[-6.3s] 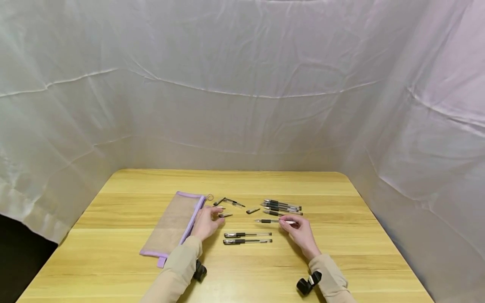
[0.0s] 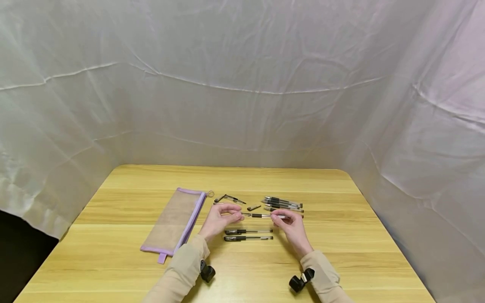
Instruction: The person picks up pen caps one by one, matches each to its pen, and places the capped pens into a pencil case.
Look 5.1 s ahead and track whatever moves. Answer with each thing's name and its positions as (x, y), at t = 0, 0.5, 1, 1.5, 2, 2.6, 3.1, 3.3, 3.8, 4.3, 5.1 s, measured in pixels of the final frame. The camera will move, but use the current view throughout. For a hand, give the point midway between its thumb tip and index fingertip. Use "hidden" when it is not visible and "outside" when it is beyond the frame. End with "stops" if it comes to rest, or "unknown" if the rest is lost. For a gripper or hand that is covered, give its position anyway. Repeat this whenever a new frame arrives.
clear gel pen with black grip: (268, 216) (267, 216) (269, 216) (265, 217) (263, 218) (260, 218) (257, 216) (254, 216) (251, 222) stops
clear pen cap with black clip: (244, 214) (244, 215) (242, 213) (244, 216) (241, 217) (239, 217) (236, 215) (232, 215) (230, 220) (231, 223) (231, 225)
left hand: (242, 212) (242, 212) (241, 212) (244, 215) (242, 216) (241, 217) (237, 214) (233, 214) (232, 220) (233, 224) (233, 224)
right hand: (272, 215) (273, 215) (275, 214) (270, 216) (268, 217) (265, 218) (266, 216) (270, 218) (266, 225) stops

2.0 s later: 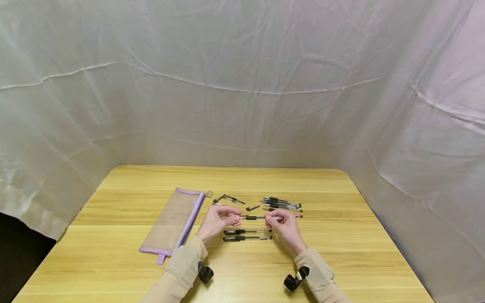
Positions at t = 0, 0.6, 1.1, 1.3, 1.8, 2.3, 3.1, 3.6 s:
clear gel pen with black grip: (262, 218) (259, 218) (256, 216) (252, 216) (250, 222) stops
clear pen cap with black clip: (240, 217) (238, 218) (235, 215) (231, 215) (229, 220) (229, 223) stops
left hand: (241, 217) (240, 217) (236, 214) (232, 215) (231, 221) stops

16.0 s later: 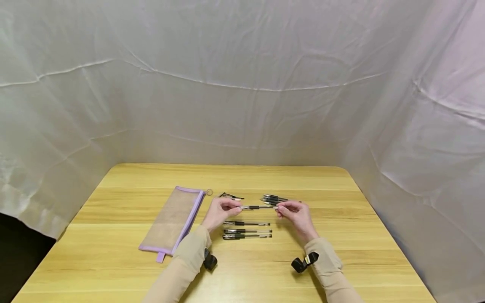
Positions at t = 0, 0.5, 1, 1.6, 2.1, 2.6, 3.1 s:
clear gel pen with black grip: (264, 207) (261, 208) (253, 211) (251, 216) stops
clear pen cap with black clip: (243, 208) (240, 207) (233, 211) (230, 216) stops
left hand: (243, 207) (240, 208) (232, 212) (230, 215) stops
right hand: (279, 207) (276, 209) (272, 213) (269, 217) (270, 218) (270, 217) (281, 211)

